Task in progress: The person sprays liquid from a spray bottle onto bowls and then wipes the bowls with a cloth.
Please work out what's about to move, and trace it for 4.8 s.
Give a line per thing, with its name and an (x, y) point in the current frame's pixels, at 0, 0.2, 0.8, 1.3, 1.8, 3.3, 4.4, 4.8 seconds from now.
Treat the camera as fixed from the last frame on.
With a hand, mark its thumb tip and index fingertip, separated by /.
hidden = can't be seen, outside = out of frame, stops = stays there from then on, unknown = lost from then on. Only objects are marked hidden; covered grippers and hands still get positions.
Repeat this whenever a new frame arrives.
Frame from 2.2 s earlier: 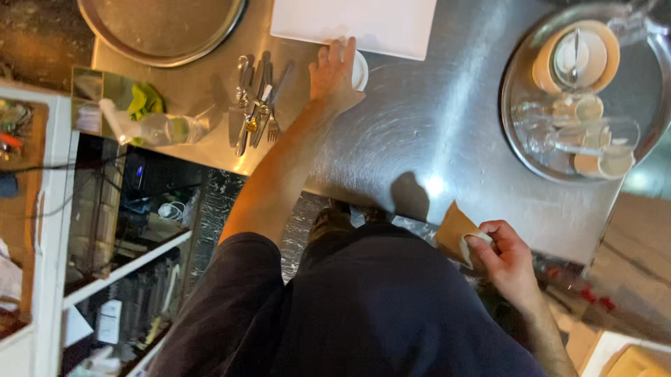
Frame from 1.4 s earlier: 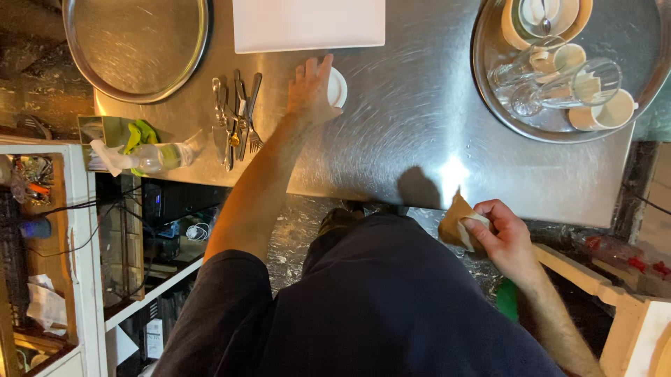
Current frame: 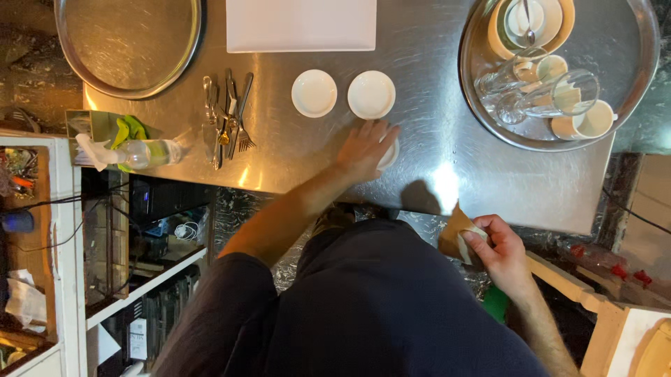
small white bowl: (386, 152) (387, 152) (320, 152) stops
clear spray bottle: (136, 154) (136, 154) (136, 154) (138, 154) (292, 181) (254, 204) (140, 148) (140, 148)
beige cloth: (459, 235) (455, 232) (430, 215) (452, 185) (431, 222) (495, 208) (438, 228) (450, 267)
left hand: (375, 177)/(399, 133) (377, 182)/(395, 135) (318, 185)/(291, 145) (113, 148)/(74, 137) (288, 174)/(280, 160) (259, 204)/(246, 196) (280, 120)/(269, 99) (301, 79)/(297, 83)
right hand: (468, 239)/(472, 236) (466, 238)/(470, 234) (446, 212)/(448, 203) (446, 186)/(438, 176) (437, 216)/(435, 217) (522, 222)/(525, 202) (446, 238)/(442, 234) (461, 272)/(456, 269)

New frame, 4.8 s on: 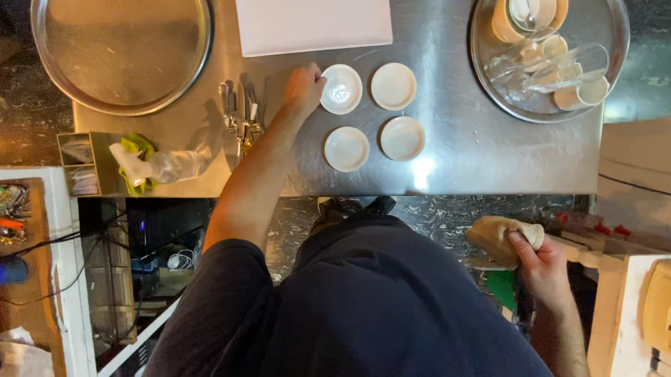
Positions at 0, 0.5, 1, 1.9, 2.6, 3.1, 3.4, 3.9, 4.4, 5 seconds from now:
small white bowl: (340, 89) (408, 77) (413, 74) (413, 139) (419, 138) (405, 131) (410, 131) (405, 139) (422, 160) (460, 150)
beige cloth: (501, 239) (531, 198) (545, 166) (411, 108) (426, 112) (419, 110) (419, 126) (416, 148) (441, 128) (486, 126)
left hand: (328, 78)/(323, 83) (394, 75)/(390, 72) (394, 79)/(388, 78) (398, 115)/(411, 106) (395, 102)/(432, 88) (378, 106)/(408, 88) (379, 105)/(416, 89) (384, 121)/(418, 101) (420, 134)/(440, 132) (458, 132)/(470, 134)
right hand: (514, 241)/(507, 240) (554, 201)/(540, 209) (564, 152)/(552, 160) (430, 121)/(416, 114) (439, 121)/(441, 114) (426, 133)/(423, 126) (424, 143)/(431, 150) (450, 162)/(444, 164) (439, 136)/(440, 128) (452, 142)/(455, 141)

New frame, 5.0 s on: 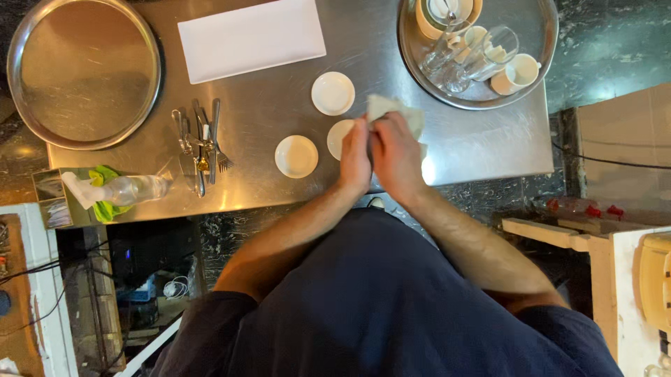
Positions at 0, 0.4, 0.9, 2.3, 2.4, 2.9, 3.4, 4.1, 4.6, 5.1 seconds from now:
small white bowl: (370, 141) (392, 130) (393, 128) (400, 113) (397, 123) (400, 122) (403, 117) (387, 113) (398, 120) (391, 131)
beige cloth: (396, 116) (452, 128) (449, 150) (422, 126) (420, 121) (424, 113) (426, 106) (415, 148) (409, 114) (404, 135)
left hand: (362, 125)/(380, 126) (357, 108)/(385, 104) (375, 114)/(383, 103) (383, 108)/(376, 125) (395, 125)/(381, 125) (401, 117)/(389, 118) (400, 100)/(393, 120) (366, 110)/(372, 87) (362, 99)/(398, 87) (376, 106)/(400, 98)
right hand: (369, 136)/(372, 134) (471, 109)/(470, 108) (448, 138)/(437, 131) (424, 130)/(409, 136) (424, 127)/(417, 123) (423, 115)/(416, 133) (432, 115)/(417, 129) (434, 139)/(430, 145) (433, 118)/(437, 115) (403, 122)/(404, 113)

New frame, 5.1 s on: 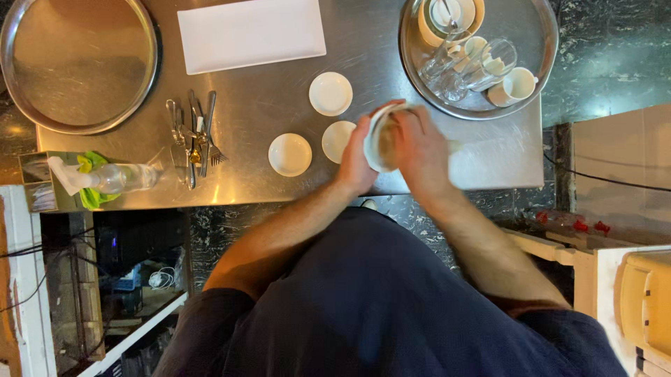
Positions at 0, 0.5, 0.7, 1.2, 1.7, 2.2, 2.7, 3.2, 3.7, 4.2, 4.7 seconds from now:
small white bowl: (384, 136) (378, 120) (388, 118) (369, 114) (388, 126) (373, 125) (385, 124) (390, 127) (366, 125) (363, 134) (357, 147)
beige cloth: (396, 141) (378, 147) (379, 118) (441, 160) (389, 130) (429, 131) (385, 163) (401, 162) (369, 178) (381, 133) (362, 137)
left hand: (370, 111)/(394, 104) (355, 105)/(388, 88) (365, 100)/(390, 88) (343, 91)/(380, 74) (367, 102)/(397, 98) (369, 115)/(381, 90) (366, 115)/(363, 126) (376, 126)/(375, 105) (348, 119)/(363, 94) (339, 110)/(371, 100) (349, 135)/(364, 135)
right hand: (396, 128)/(397, 119) (382, 149)/(385, 153) (392, 140)/(394, 140) (409, 155)/(407, 148) (376, 126)/(384, 135) (450, 122)/(445, 115) (408, 131)/(400, 124) (414, 128)/(405, 125) (374, 137)/(371, 154) (379, 143)/(376, 135) (369, 144)/(366, 136)

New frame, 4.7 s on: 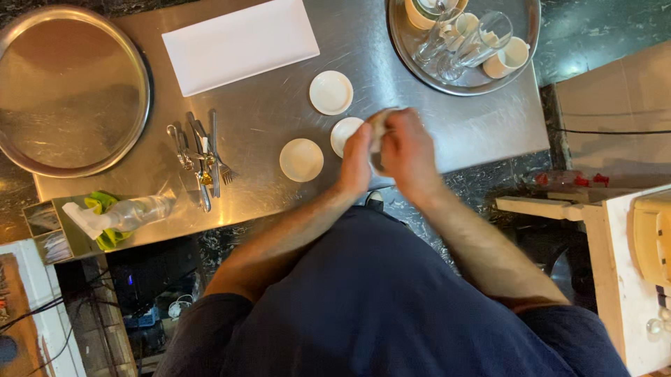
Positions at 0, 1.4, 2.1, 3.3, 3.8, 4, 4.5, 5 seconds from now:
small white bowl: (377, 141) (448, 127) (445, 105) (451, 124) stops
small white bowl: (345, 137) (345, 137) (345, 137) (347, 141) (361, 147) (348, 148) (330, 124) (340, 82)
beige cloth: (382, 131) (457, 129) (467, 183) (494, 178) (398, 116) (344, 113) (342, 107) (363, 86)
left hand: (368, 130)/(380, 128) (447, 110)/(452, 108) (434, 97)/(423, 114) (339, 133)/(332, 132) (351, 138)/(349, 129) (340, 126)/(336, 128) (329, 104)/(325, 109) (318, 78)/(323, 84)
right hand: (389, 136)/(386, 129) (465, 119)/(453, 120) (473, 162)/(467, 181) (524, 164)/(500, 168) (395, 143)/(393, 132) (350, 126)/(354, 121) (350, 108)/(356, 115) (366, 88)/(366, 102)

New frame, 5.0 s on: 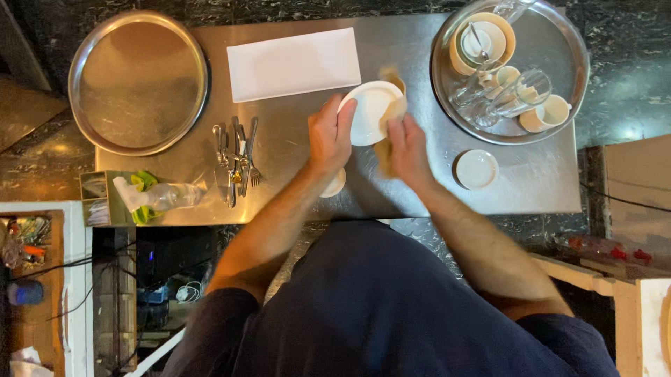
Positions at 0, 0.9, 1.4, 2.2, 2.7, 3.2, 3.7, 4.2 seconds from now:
small white bowl: (371, 113) (366, 102) (363, 135) (371, 128) (363, 124) (373, 136) (369, 140) (379, 123)
beige cloth: (391, 120) (389, 149) (353, 112) (383, 139) (425, 156) (389, 119) (373, 138) (371, 164)
left hand: (349, 107)/(353, 114) (344, 105)/(355, 110) (344, 118)/(366, 100) (352, 129)/(367, 114) (333, 123)/(349, 110) (362, 123)/(383, 114) (356, 132)/(372, 120) (354, 121)/(371, 107)
right hand: (393, 123)/(391, 135) (396, 131)/(399, 147) (371, 132)/(369, 105) (390, 137)/(392, 137) (432, 144)/(424, 138) (383, 136)/(382, 125) (383, 131)/(387, 134) (380, 161)/(381, 160)

